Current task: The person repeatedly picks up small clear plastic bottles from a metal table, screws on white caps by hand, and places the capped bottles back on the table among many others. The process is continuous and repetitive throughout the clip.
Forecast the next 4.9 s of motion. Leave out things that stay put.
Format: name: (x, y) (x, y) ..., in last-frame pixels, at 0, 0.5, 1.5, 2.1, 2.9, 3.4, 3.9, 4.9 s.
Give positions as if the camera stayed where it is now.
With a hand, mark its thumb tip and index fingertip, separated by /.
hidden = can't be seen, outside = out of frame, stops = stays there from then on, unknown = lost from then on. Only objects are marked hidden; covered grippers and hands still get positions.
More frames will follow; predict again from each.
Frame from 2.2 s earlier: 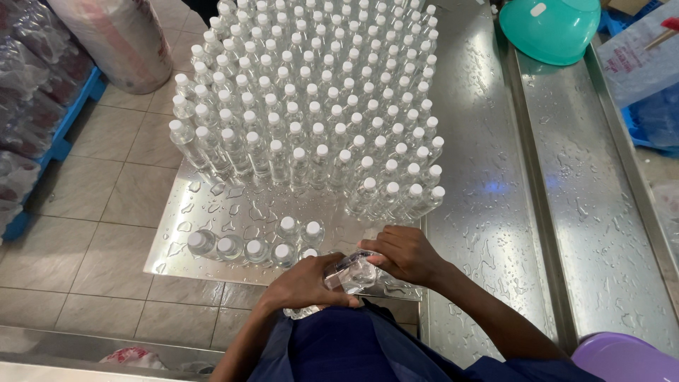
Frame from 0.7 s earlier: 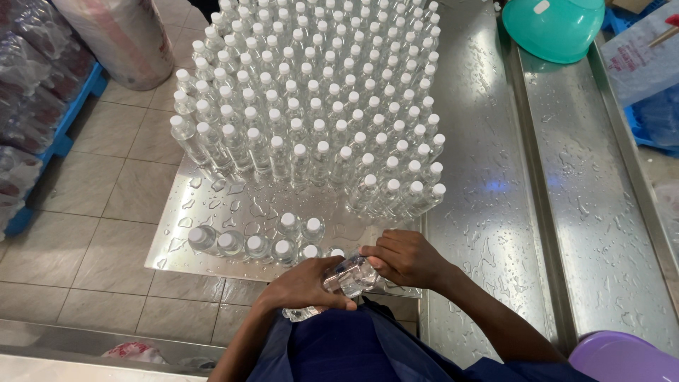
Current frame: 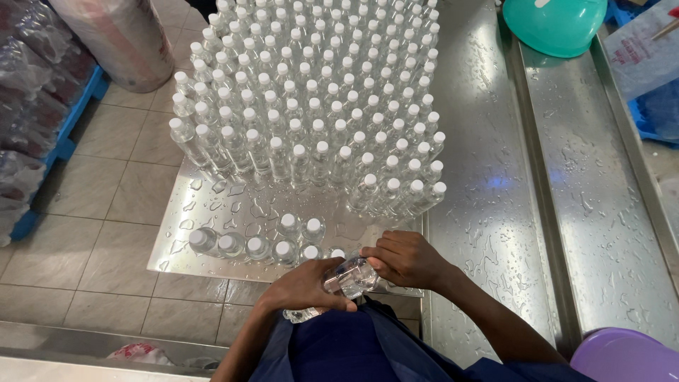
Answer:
left hand: (357, 313)/(347, 280) (358, 308)/(351, 278) (361, 303)/(356, 267) (361, 303)/(354, 275) (359, 302)/(354, 269) (357, 302)/(349, 276) stops

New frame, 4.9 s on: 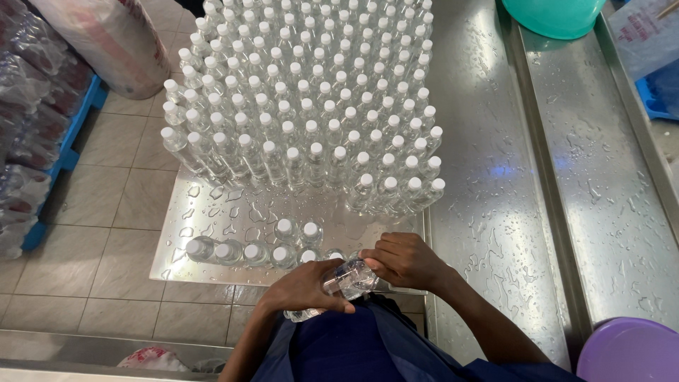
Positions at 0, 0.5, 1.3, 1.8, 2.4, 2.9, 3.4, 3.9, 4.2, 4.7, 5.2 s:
clear bottle with white cap: (337, 284) (336, 284) (335, 287) (317, 244) (327, 278) (330, 288) (332, 273) (329, 207) (332, 183) (335, 188) (335, 188)
left hand: (354, 310)/(346, 284) (353, 309)/(347, 280) (350, 311)/(342, 285) (339, 269)/(328, 241) (344, 307)/(341, 276) (339, 313)/(351, 290) (347, 301)/(331, 259) (338, 231)/(304, 166) (279, 236)/(245, 199) (264, 263)/(242, 240) (328, 261)/(286, 205)
right hand: (368, 261)/(363, 256) (367, 262)/(361, 255) (365, 267)/(359, 257) (392, 234)/(381, 211) (368, 262)/(344, 252) (375, 276)/(346, 252) (357, 234)/(343, 235) (335, 194)/(328, 173) (337, 168)/(341, 158) (313, 213)/(315, 198) (321, 237)/(318, 221)

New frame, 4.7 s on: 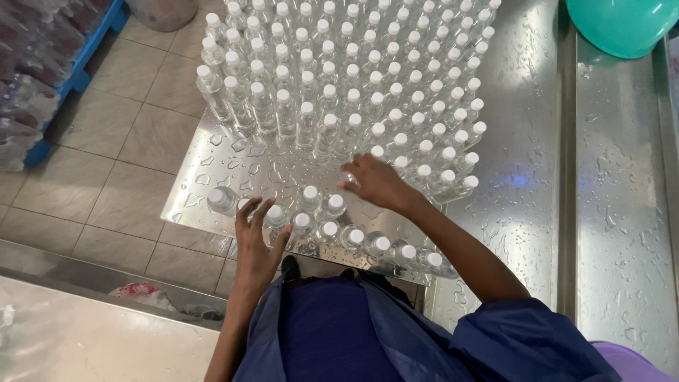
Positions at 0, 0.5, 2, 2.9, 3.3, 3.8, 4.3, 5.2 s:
clear bottle with white cap: (332, 208) (356, 203) (349, 235) (357, 243) (346, 265) (346, 264) (361, 229) (348, 181)
left hand: (290, 226)/(272, 199) (359, 238)/(327, 172) (358, 269)/(355, 212) (363, 274)/(361, 217) (352, 296)/(369, 251) (361, 298)/(371, 240) (367, 258)/(359, 212) (344, 202)/(335, 152)
right hand: (343, 186)/(345, 171) (361, 212)/(361, 195) (393, 215)/(373, 189) (398, 210)/(374, 203) (390, 249)/(372, 231) (394, 258)/(384, 229) (396, 184)/(374, 199) (369, 162)/(360, 150)

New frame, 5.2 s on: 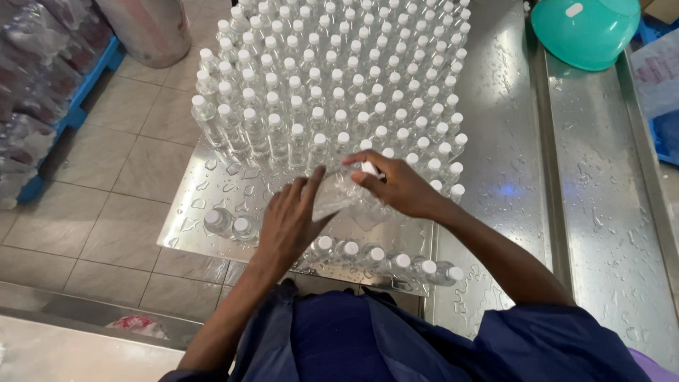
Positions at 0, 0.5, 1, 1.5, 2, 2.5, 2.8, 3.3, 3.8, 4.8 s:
clear bottle with white cap: (335, 193) (330, 180) (338, 177) stops
clear bottle with white cap: (303, 216) (303, 216) (299, 216) (331, 210) (325, 221) (327, 220) (327, 203) (332, 215) (306, 220) (336, 237)
left hand: (334, 214)/(322, 167) (268, 221)/(232, 183) (269, 234)/(239, 202) (341, 246)/(302, 178) (336, 213)/(332, 211) (341, 214)/(333, 209) (356, 237)/(325, 199) (348, 250)/(323, 201) (314, 206)/(321, 210) (353, 267)/(342, 223)
right hand: (353, 173)/(345, 163) (333, 166)/(335, 159) (301, 220)/(297, 207) (335, 218)/(326, 205) (389, 174)/(385, 160) (394, 188)/(388, 183) (383, 195)/(375, 176) (357, 203)/(336, 181) (380, 201)/(365, 184) (367, 216)/(340, 200)

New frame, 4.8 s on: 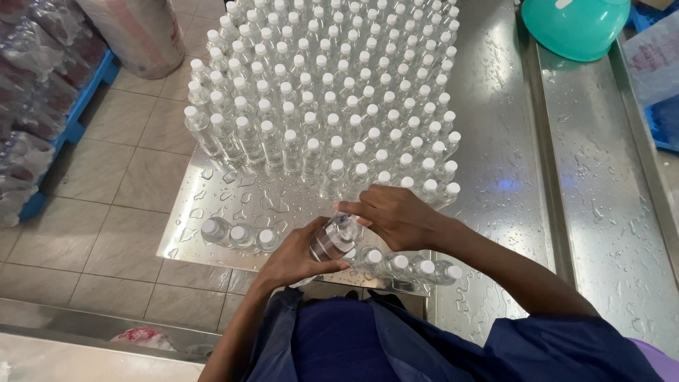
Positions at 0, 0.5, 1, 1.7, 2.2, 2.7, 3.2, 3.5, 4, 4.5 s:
clear bottle with white cap: (331, 242) (332, 288) (338, 247) (337, 273) (337, 267) (338, 232) (300, 191) (311, 184) stops
clear bottle with white cap: (214, 229) (214, 229) (214, 229) (214, 229) (214, 229) (214, 229) (214, 229) (214, 229) (211, 232) (195, 231)
left hand: (350, 271)/(338, 226) (332, 315)/(356, 287) (354, 274)/(342, 231) (351, 312)/(355, 266) (353, 292)/(351, 262) (334, 251)/(340, 214) (299, 212)/(260, 166) (238, 246)/(216, 223) (215, 269)/(185, 249) (235, 250)/(168, 202)
right hand: (361, 219)/(334, 204) (369, 290)/(349, 271) (375, 234)/(356, 220) (379, 273)/(354, 252) (375, 248)/(355, 223) (369, 195)/(374, 224) (296, 171)/(298, 157) (304, 176)/(304, 154) (202, 238)/(197, 215) (201, 223)/(193, 206)

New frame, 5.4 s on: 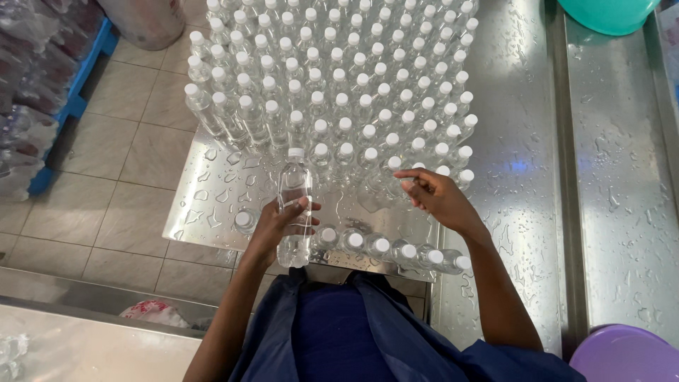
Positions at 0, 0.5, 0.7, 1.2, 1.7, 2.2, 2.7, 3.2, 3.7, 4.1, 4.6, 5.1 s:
clear bottle with white cap: (295, 208) (313, 196) (327, 217) (343, 244) (346, 255) (362, 239) (356, 232) (272, 169) (284, 156) (292, 156) stops
clear bottle with white cap: (246, 223) (246, 223) (246, 223) (246, 223) (246, 223) (246, 223) (246, 223) (246, 223) (246, 223) (238, 229) (301, 241) (364, 238)
left hand: (308, 197)/(305, 192) (341, 237)/(314, 188) (348, 251)/(329, 198) (353, 281)/(353, 227) (362, 285)/(365, 250) (370, 268)/(363, 227) (363, 263)/(353, 219) (285, 194)/(238, 145) (250, 251)/(219, 213) (261, 241)/(239, 209) (314, 263)/(305, 228) (368, 261)/(360, 221)
right hand: (405, 183)/(396, 176) (363, 195)/(349, 164) (355, 211)/(332, 195) (378, 245)/(361, 226) (391, 242)/(373, 213) (388, 203)/(378, 211) (385, 208)/(363, 197) (270, 155)/(272, 143) (270, 168)/(273, 154) (230, 230)/(233, 215) (318, 228)/(302, 217) (391, 221)/(370, 204)

